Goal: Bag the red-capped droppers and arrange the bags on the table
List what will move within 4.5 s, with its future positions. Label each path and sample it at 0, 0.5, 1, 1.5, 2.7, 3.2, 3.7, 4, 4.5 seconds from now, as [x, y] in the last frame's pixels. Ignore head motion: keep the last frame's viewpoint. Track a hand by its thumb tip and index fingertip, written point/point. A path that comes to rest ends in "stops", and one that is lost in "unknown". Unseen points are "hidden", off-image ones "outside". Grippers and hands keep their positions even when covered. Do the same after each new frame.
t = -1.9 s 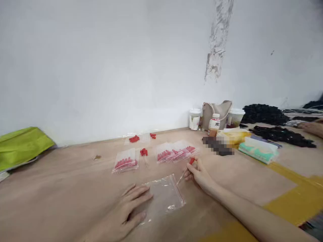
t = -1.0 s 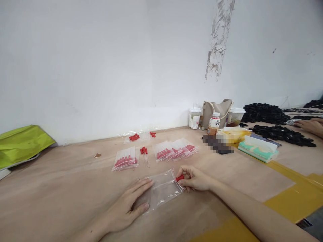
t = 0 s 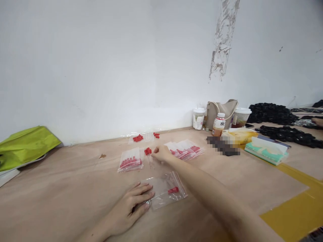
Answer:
red-capped dropper: [151, 157] [155, 152] [187, 164] [171, 181] [166, 190] stops
red-capped dropper: hidden [152, 156] [152, 156] [152, 156] hidden [172, 146] [184, 169] [174, 179] [167, 184]
right hand: [152, 156]/[154, 156] [153, 146]/[155, 149] [187, 158]/[189, 152] [179, 180]/[178, 175] unknown

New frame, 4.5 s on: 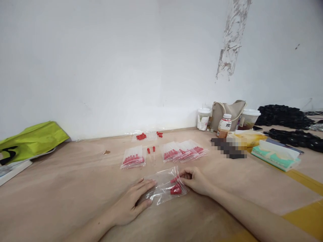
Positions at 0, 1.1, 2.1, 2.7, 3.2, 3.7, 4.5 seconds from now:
red-capped dropper: [168, 183] [161, 179] stops
red-capped dropper: [154, 153] hidden [177, 173] [163, 182] stops
red-capped dropper: [150, 155] [150, 155] [150, 155] [150, 155] [153, 156] [190, 164] [172, 181]
left hand: [150, 201]/[157, 183] [150, 202]/[158, 187] [149, 200]/[158, 185] [149, 201]/[159, 188] [149, 202]/[158, 189] [149, 200]/[158, 188] [149, 201]/[156, 182]

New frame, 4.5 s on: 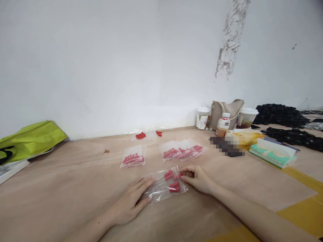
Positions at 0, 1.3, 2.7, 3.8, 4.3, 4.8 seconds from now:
zip bag of red droppers: [170, 151] [153, 156] [150, 155] stops
left hand: [149, 199]/[156, 180] [137, 163]/[136, 161] [143, 163]/[143, 167] [147, 162]/[148, 163] [154, 162]/[155, 163] [145, 163]/[148, 162]
right hand: [181, 177]/[178, 174] [159, 156]/[162, 156] [165, 161]/[167, 160] [161, 159]/[162, 160] stops

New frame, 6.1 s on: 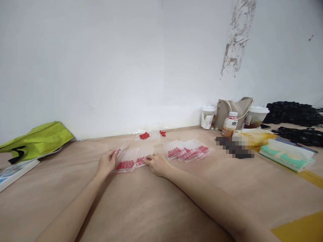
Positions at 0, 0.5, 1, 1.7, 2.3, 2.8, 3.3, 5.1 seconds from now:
zip bag of red droppers: [143, 158] [134, 158] [136, 156] [136, 156] [136, 156] [136, 156] [136, 156] [137, 158]
zip bag of red droppers: [174, 150] [164, 149] [157, 154] [158, 155] [158, 155] [156, 154] [156, 154] [138, 152]
stack of bagged red droppers: [126, 161] [118, 162] [118, 162] [118, 162] [118, 162] [118, 162] [118, 162] [135, 162]
left hand: [117, 151]/[120, 150] [149, 152]/[154, 148] [151, 166]/[156, 161] [150, 164]/[150, 165] [151, 164]/[153, 164] [150, 164]/[152, 164] [150, 163]/[151, 165] [138, 151]/[137, 150]
right hand: [149, 165]/[144, 162] [161, 154]/[160, 145] [170, 159]/[172, 161] [170, 159]/[172, 161] [168, 158]/[171, 161] [155, 162]/[157, 163] [162, 159]/[163, 160] [151, 162]/[151, 150]

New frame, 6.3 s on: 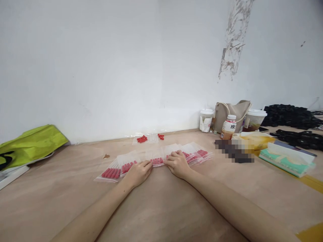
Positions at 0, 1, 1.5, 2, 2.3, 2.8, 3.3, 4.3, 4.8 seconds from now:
zip bag of red droppers: [128, 163] [128, 163] [128, 163] [128, 163] [128, 163] [128, 163] [110, 166] stops
zip bag of red droppers: [112, 170] [112, 170] [112, 170] [112, 170] [112, 170] [112, 170] [98, 174] [99, 177] [99, 177]
zip bag of red droppers: [157, 158] [157, 158] [154, 157] [155, 159] [156, 159] [156, 160] [132, 166] [127, 167] [127, 167]
zip bag of red droppers: hidden hidden [175, 152] [175, 152] [175, 152] [172, 154] [163, 159] [160, 158] [161, 158]
left hand: [152, 168]/[154, 166] [148, 167]/[149, 168] [147, 167]/[148, 168] [147, 168]/[147, 170] [146, 168]/[146, 171] [164, 170]/[165, 159] [137, 178]/[140, 163] [158, 164]/[158, 167] [157, 167]/[156, 166]
right hand: [166, 162]/[164, 163] [166, 161]/[168, 163] [151, 166]/[153, 167] [162, 163]/[163, 164] [166, 161]/[168, 163] [174, 157]/[174, 157] [163, 169]/[157, 163] [161, 164]/[164, 164] [164, 166]/[167, 163]

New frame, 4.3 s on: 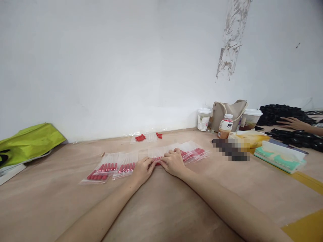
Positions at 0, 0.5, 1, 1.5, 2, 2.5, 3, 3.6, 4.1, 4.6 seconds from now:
left hand: [156, 162]/[156, 165] [155, 165]/[153, 164] [150, 165]/[152, 164] [150, 164]/[150, 166] [150, 165]/[150, 167] [149, 166]/[151, 167] [149, 165]/[151, 167] [149, 167]/[149, 170] [150, 168]/[148, 172] [149, 168]/[147, 173]
right hand: [159, 162]/[162, 162] [162, 164]/[164, 161] [169, 160]/[171, 162] [170, 158]/[173, 162] [153, 165]/[155, 166] [161, 163]/[161, 162] [166, 160]/[165, 158] [171, 160]/[171, 163] [168, 162]/[166, 164] [172, 158]/[172, 162]

